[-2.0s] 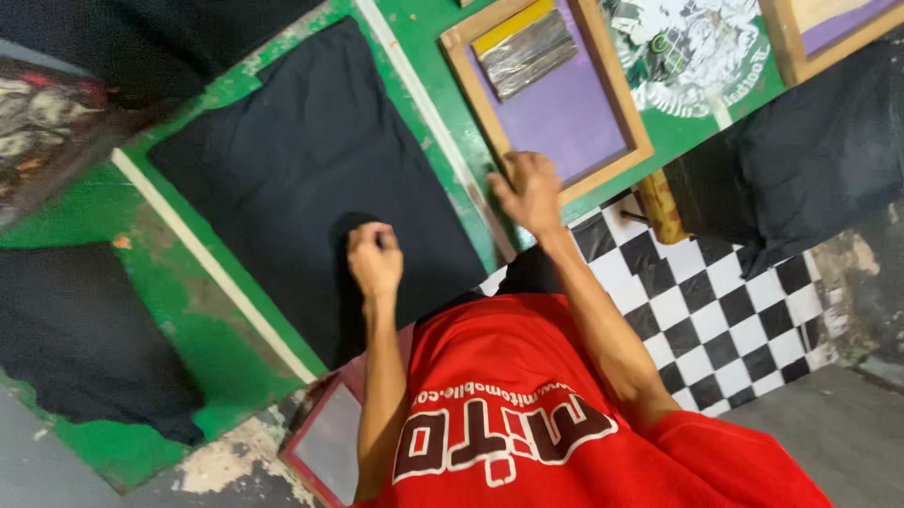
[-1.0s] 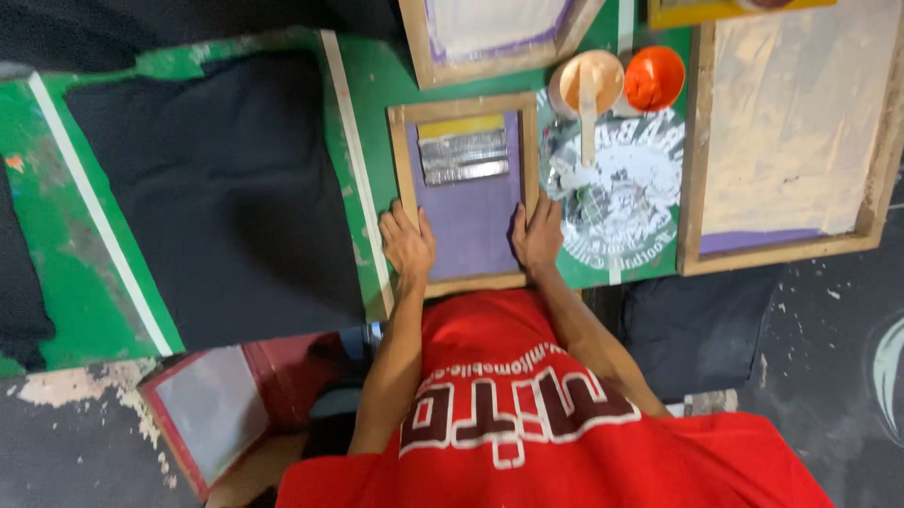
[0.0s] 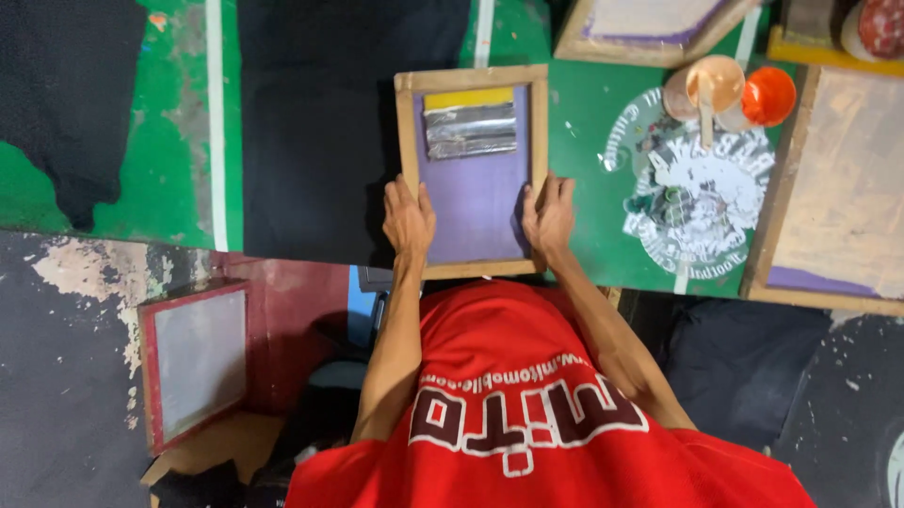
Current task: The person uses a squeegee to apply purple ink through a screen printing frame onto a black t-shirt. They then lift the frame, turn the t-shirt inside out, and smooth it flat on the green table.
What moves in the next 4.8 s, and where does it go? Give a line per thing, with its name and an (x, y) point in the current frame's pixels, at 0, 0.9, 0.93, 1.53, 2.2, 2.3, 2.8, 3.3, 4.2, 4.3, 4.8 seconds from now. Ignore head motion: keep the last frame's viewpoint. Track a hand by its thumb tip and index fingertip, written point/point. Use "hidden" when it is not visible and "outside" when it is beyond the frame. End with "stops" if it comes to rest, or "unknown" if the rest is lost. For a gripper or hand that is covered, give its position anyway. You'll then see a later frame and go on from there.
small wooden printing frame with purple screen: (473, 172) (387, 87) (388, 85) (386, 71) (389, 80) (389, 79) (392, 89) (394, 105) (399, 84) (399, 86) (392, 79)
silver squeegee with yellow blade: (470, 124) (390, 42) (392, 39) (389, 36) (389, 36) (387, 39) (393, 50) (392, 62) (407, 49) (407, 50) (380, 168)
left hand: (423, 187)/(401, 177) (335, 96)/(312, 84) (335, 96)/(313, 84) (333, 95)/(311, 84) (358, 110)/(381, 44) (359, 105)/(393, 43) (375, 98)/(400, 36) (375, 90)/(400, 44) (384, 80)/(412, 30) (380, 85)/(411, 34) (360, 192)/(387, 156)
right hand: (531, 184)/(551, 165) (439, 123)/(461, 105) (439, 121)/(461, 104) (437, 113)/(460, 98) (432, 120)/(454, 107) (432, 119)/(453, 106) (434, 149)/(464, 132) (441, 159)/(456, 155) (447, 153)/(454, 164) stops

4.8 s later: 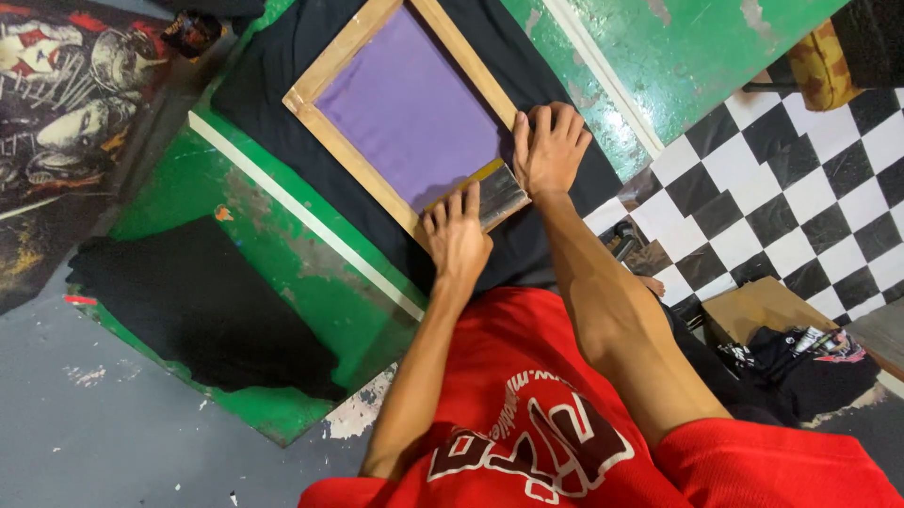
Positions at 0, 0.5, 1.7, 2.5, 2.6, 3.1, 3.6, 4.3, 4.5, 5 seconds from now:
small wooden printing frame with purple screen: (415, 120) (417, 123) (414, 124) (411, 117) (410, 116) (404, 120) (391, 132) (375, 139) (357, 150) (366, 152)
silver squeegee with yellow blade: (476, 203) (392, 77) (426, 131) (389, 70) (397, 85) (421, 143) (366, 86) (340, 94) (316, 94) (330, 100)
left hand: (475, 228)/(470, 180) (397, 119)/(382, 57) (432, 171)/(418, 108) (394, 111)/(379, 47) (401, 126)/(388, 64) (428, 174)/(418, 118) (422, 190)/(382, 159) (406, 254)/(384, 237) (382, 255)/(357, 236) (387, 254)/(363, 235)
right hand: (521, 118)/(534, 119) (521, 117)/(534, 119) (523, 117)/(531, 115) (524, 115)/(531, 115) (523, 116)/(532, 116) (516, 119)/(525, 118) (492, 145)/(510, 118) (491, 199)/(487, 163) (476, 196)/(465, 157) (483, 195)/(477, 147)

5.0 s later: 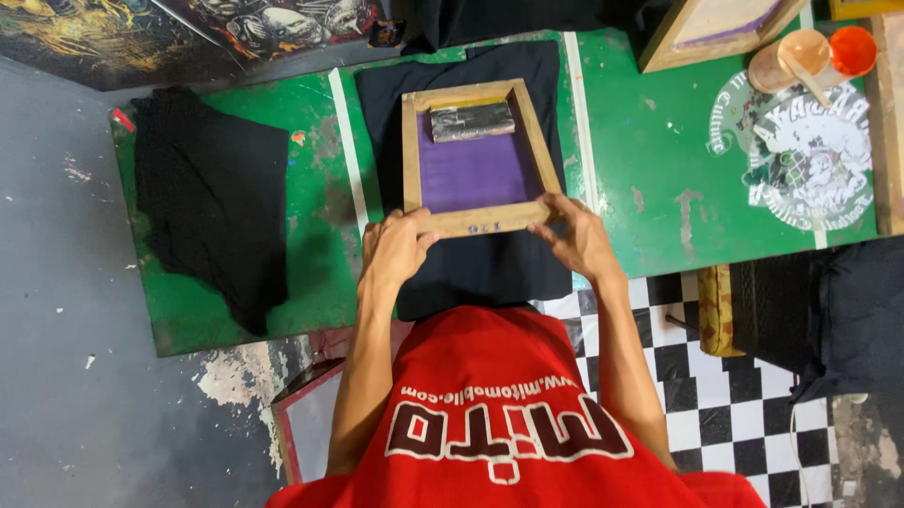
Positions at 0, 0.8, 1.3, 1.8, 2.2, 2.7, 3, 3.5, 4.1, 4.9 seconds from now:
small wooden printing frame with purple screen: (475, 159) (458, 167) (457, 159) (454, 151) (456, 158) stops
silver squeegee with yellow blade: (472, 120) (460, 130) (462, 125) (466, 211) (465, 125) (466, 174) (465, 226) (460, 121) (465, 194) (470, 212)
left hand: (435, 234)/(426, 213) (441, 206)/(432, 178) (454, 159)/(459, 108) (464, 237)/(467, 200) (457, 161)/(459, 119) (459, 200)/(461, 166) (455, 248)/(464, 216) (454, 158)/(458, 113) (463, 222)/(469, 184) (464, 238)/(468, 205)
right hand: (530, 227)/(542, 197) (493, 218)/(518, 188) (516, 181)/(523, 164) stops

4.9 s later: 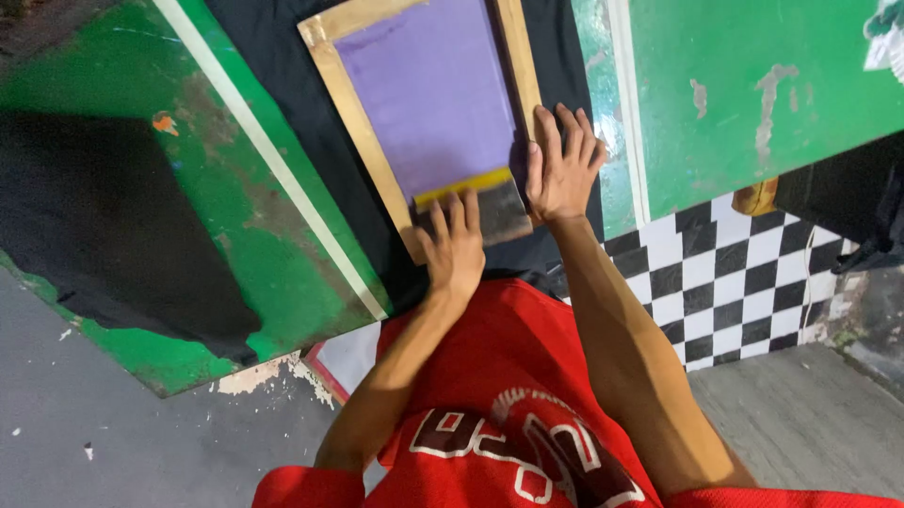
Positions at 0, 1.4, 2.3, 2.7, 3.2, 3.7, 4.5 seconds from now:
small wooden printing frame with purple screen: (429, 116) (436, 129) (424, 126) (439, 187) (440, 173) (439, 116) (481, 109)
silver squeegee with yellow blade: (472, 210) (422, 59) (400, 67) (402, 60) (407, 50) (416, 44) (457, 39)
left hand: (465, 226)/(463, 184) (414, 73)/(410, 18) (417, 243)/(406, 224) (406, 274)/(390, 251) (406, 269)/(396, 244) (419, 227)/(418, 212) (419, 138)/(395, 134)
right hand: (536, 142)/(542, 107) (534, 145)/(543, 110) (514, 226)/(516, 195) (533, 251)/(540, 213) (538, 242)/(545, 204) (525, 214)/(526, 188) (548, 113)/(576, 70)

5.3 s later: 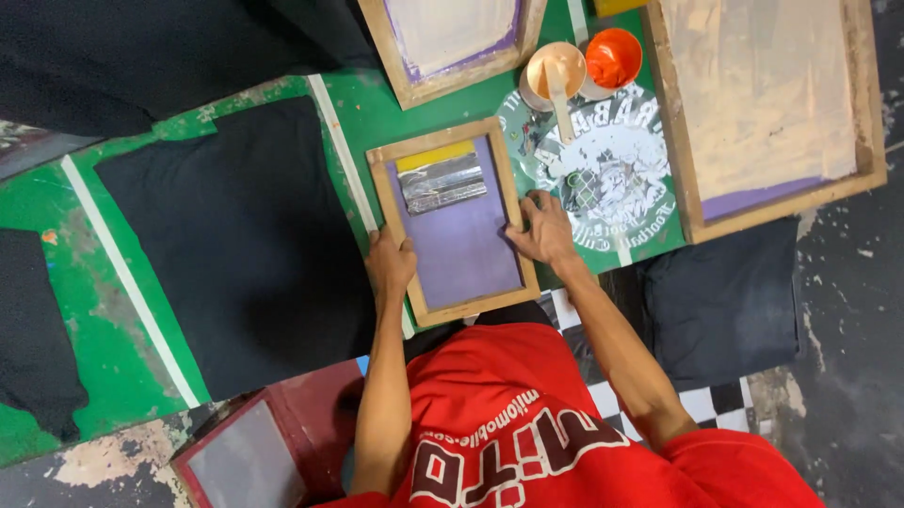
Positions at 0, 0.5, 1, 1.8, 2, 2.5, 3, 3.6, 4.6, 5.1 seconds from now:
small wooden printing frame with purple screen: (453, 222) (450, 221) (393, 242) stops
silver squeegee with yellow blade: (441, 178) (293, 215) stops
rectangular black t-shirt fabric: (247, 247) (247, 247) (247, 247) (220, 255) (218, 303) (437, 389) (624, 483) (684, 417) hidden hidden
left hand: (410, 241)/(393, 230) (410, 240)/(385, 230) (254, 307)/(245, 301) (163, 319)/(157, 315) (115, 359)/(114, 350) (313, 343)/(313, 312) (598, 391)/(608, 357) (638, 386)/(648, 376) (491, 477)/(489, 461) outside
right hand: (510, 229)/(521, 205) (503, 225)/(519, 205) (356, 283)/(367, 271) (304, 278)/(314, 284) (317, 303)/(323, 305) (546, 506)/(564, 507) outside (686, 474)/(671, 464) (568, 412)/(570, 431) (371, 499)/(391, 492)

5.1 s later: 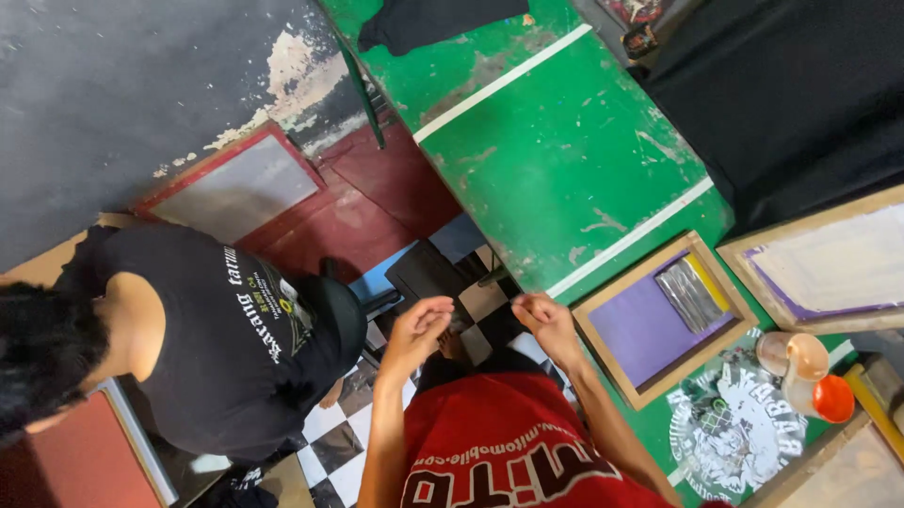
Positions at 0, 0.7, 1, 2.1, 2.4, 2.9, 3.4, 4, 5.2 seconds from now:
irregular black t-shirt fabric: (431, 17) (431, 17) (431, 17) outside outside (414, 85) (423, 89) outside outside
left hand: (447, 318)/(450, 304) (280, 77)/(277, 64) outside outside outside outside (362, 23)/(345, 21) outside outside
right hand: (518, 310)/(546, 324) (418, 44)/(441, 56) outside outside outside (402, 120)/(414, 136) (434, 37)/(454, 25) outside outside

